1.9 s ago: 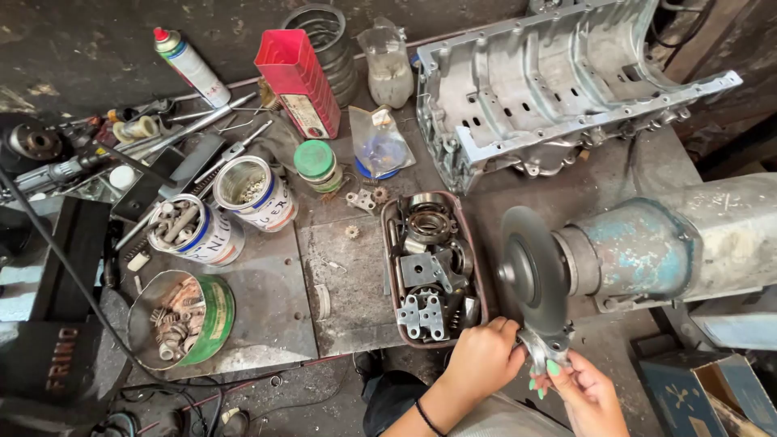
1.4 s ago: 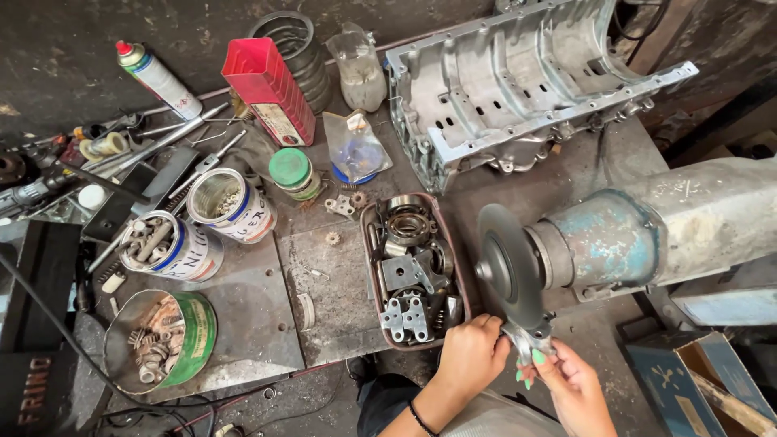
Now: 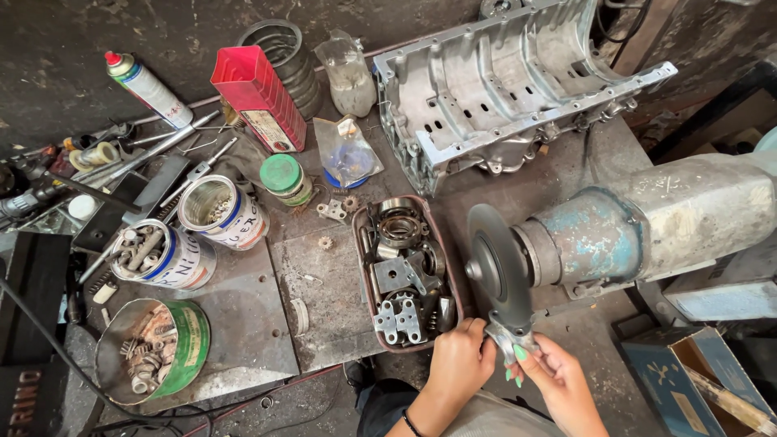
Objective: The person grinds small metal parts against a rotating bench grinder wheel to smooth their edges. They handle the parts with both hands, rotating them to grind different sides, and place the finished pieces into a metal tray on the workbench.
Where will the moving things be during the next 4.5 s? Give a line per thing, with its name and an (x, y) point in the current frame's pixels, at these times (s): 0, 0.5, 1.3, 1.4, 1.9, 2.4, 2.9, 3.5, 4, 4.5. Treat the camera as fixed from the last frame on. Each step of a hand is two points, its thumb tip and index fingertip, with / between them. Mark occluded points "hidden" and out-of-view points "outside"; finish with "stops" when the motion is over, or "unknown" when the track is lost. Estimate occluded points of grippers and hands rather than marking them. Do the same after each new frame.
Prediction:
silver metal bearing cap: (511, 337) (507, 339) (503, 344) (502, 345) (492, 344) (501, 342) (514, 363) (533, 364) (521, 371) (519, 352)
left hand: (487, 340)/(481, 337) (484, 344)/(481, 335) (481, 352)/(480, 336) (480, 353)/(480, 337) (471, 353)/(471, 337) (479, 347)/(478, 333) (484, 366)/(489, 349) (493, 390)/(509, 360) (520, 381)/(511, 367) (517, 361)/(517, 354)
right hand: (521, 353)/(511, 358) (515, 358)/(509, 360) (513, 365)/(502, 357) (515, 368)/(503, 356) (503, 366)/(493, 361) (511, 362)/(501, 352) (554, 401)/(510, 389) (555, 382)/(542, 376) (548, 390)/(536, 371) (537, 377)/(523, 376)

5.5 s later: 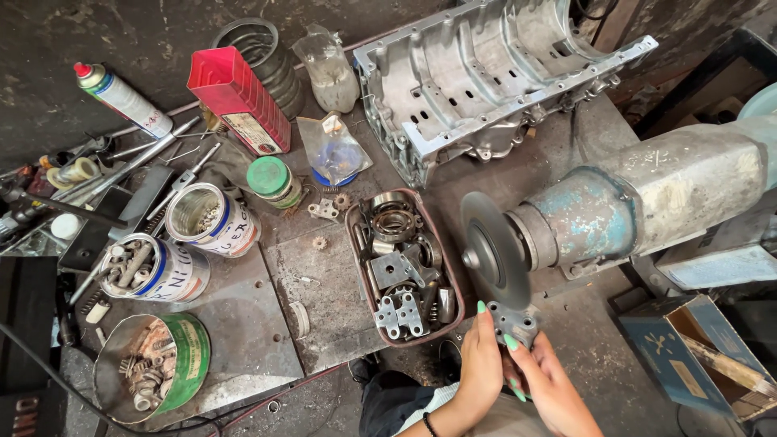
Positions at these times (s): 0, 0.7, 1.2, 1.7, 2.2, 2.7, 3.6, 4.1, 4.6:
silver metal bearing cap: (511, 324) (512, 325) (514, 335) (527, 340) (540, 332) (532, 326) (529, 322) (533, 326) (523, 338)
left hand: (480, 309)/(507, 322) (481, 309)/(506, 343) (488, 324)/(508, 340) (526, 361)/(509, 339) (551, 360)/(532, 360) (545, 341)/(535, 355) (543, 336)/(534, 358) (545, 350)/(535, 357) (532, 365)/(531, 354)
right hand: (513, 345)/(506, 341) (502, 342)/(514, 353) (520, 357)/(509, 345) (550, 339)/(532, 330) (556, 303)/(548, 321) (550, 297)/(543, 311) (547, 293)/(543, 313) (555, 300)/(554, 330) (538, 362)/(536, 346)

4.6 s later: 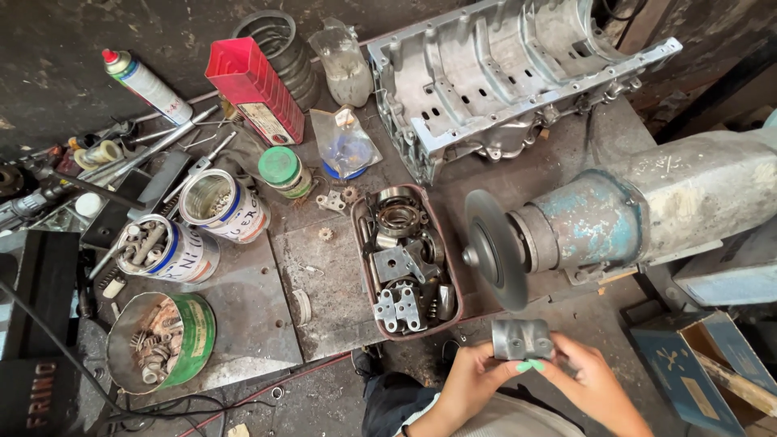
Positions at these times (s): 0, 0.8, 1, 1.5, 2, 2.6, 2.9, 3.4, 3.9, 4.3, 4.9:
silver metal bearing cap: (522, 340) (507, 325) (499, 319) (512, 353) (532, 381) (537, 372) (530, 365) (533, 342) (518, 338) (514, 335) (505, 332)
left hand: (528, 366)/(528, 356) (515, 343)/(518, 338) (507, 333)/(509, 335) (508, 374)/(510, 361) (496, 387)/(514, 369) (532, 411)/(522, 341) (524, 402)/(505, 338) (536, 375)/(534, 347) (541, 360)/(513, 335) (533, 348)/(504, 327) (520, 342)/(495, 330)
right hand: (536, 364)/(536, 349) (528, 340)/(519, 329) (520, 330)/(511, 328) (547, 385)/(546, 343) (545, 403)/(535, 352) (548, 398)/(555, 337) (540, 395)/(541, 346) (535, 377)/(564, 345) (527, 372)/(545, 342) (524, 361)/(541, 337) (514, 361)/(528, 334)

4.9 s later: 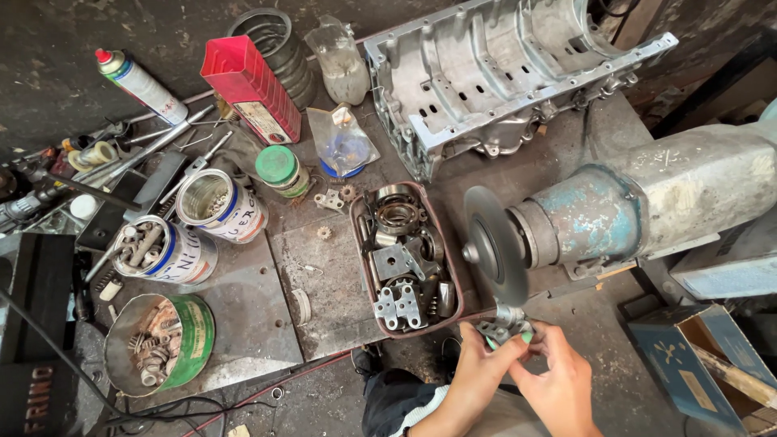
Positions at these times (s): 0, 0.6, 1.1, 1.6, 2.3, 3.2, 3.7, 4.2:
silver metal bearing cap: (505, 328) (509, 337) (490, 342) (523, 379) (526, 342) (525, 327) (533, 321) (517, 316)
left hand: (520, 337)/(494, 327) (528, 353)/(499, 332) (512, 374)/(486, 316) (516, 428)/(509, 326) (520, 368)/(513, 340) (513, 346)/(509, 363) (520, 338)/(517, 356) (502, 328)/(502, 345)
right hand: (514, 357)/(527, 329) (519, 364)/(536, 340) (553, 392)/(554, 356) (540, 403)/(532, 347) (542, 367)/(549, 328) (542, 337)/(544, 306) (549, 331)/(554, 303) (531, 324)/(536, 302)

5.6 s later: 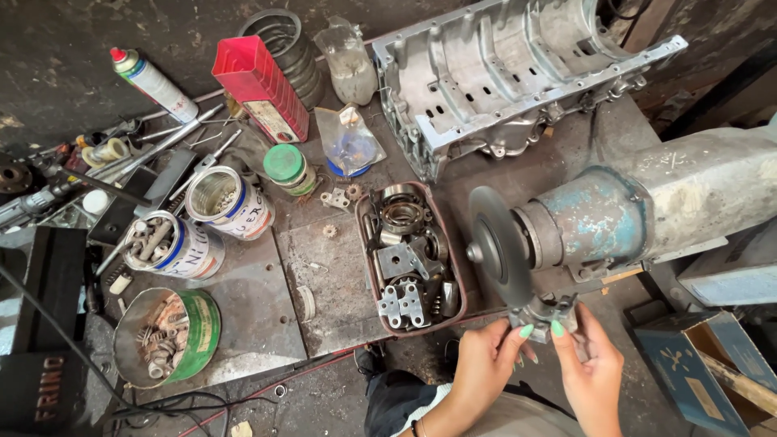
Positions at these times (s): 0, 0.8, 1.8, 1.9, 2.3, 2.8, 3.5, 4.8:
silver metal bearing cap: (543, 318) (521, 313) (521, 347) (516, 348) (511, 340) (499, 323) (495, 318) (556, 337)
left hand: (527, 329)/(526, 348) (505, 321)/(509, 346) (522, 389)/(502, 346) (530, 394)/(505, 322) (523, 366)/(506, 322) (517, 337)/(477, 321) (505, 335)/(473, 314) (546, 365)/(539, 352)
right hand: (558, 330)/(570, 304) (534, 327)/(578, 302) (541, 373)/(539, 320) (530, 373)/(524, 329) (530, 356)/(512, 331) (522, 347)/(508, 339) (511, 343)/(507, 348) (573, 359)/(570, 376)

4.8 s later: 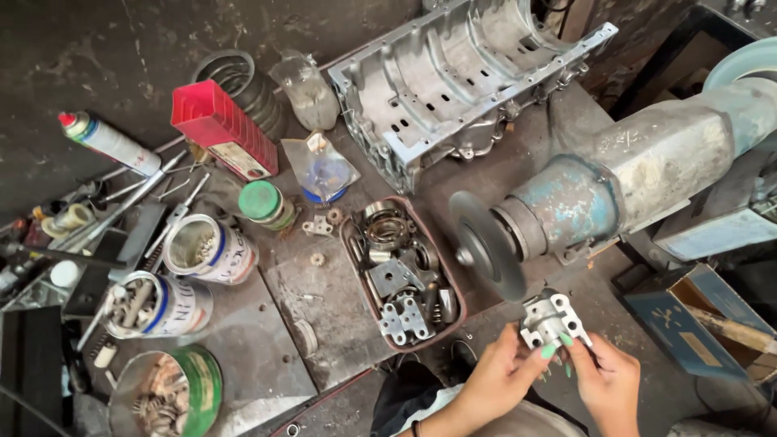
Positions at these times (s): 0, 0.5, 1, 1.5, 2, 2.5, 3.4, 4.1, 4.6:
silver metal bearing cap: (552, 323) (537, 323) (525, 321) (525, 322) (520, 321) (527, 327) (518, 324) (514, 321) (512, 319)
left hand: (548, 353)/(539, 340) (525, 344)/(529, 341) (517, 336)/(521, 341) (518, 333)/(520, 347) (516, 330)/(530, 345) (521, 347)/(529, 348) (514, 335)/(520, 345) (508, 326)/(521, 340) (501, 316)/(522, 332)
right hand: (571, 340)/(572, 358) (553, 343)/(556, 367) (543, 340)/(554, 373) (552, 338)/(556, 365) (552, 333)/(554, 358) (556, 347)/(555, 368) (548, 336)/(548, 364) (547, 331)/(543, 356) (544, 328)/(540, 352)

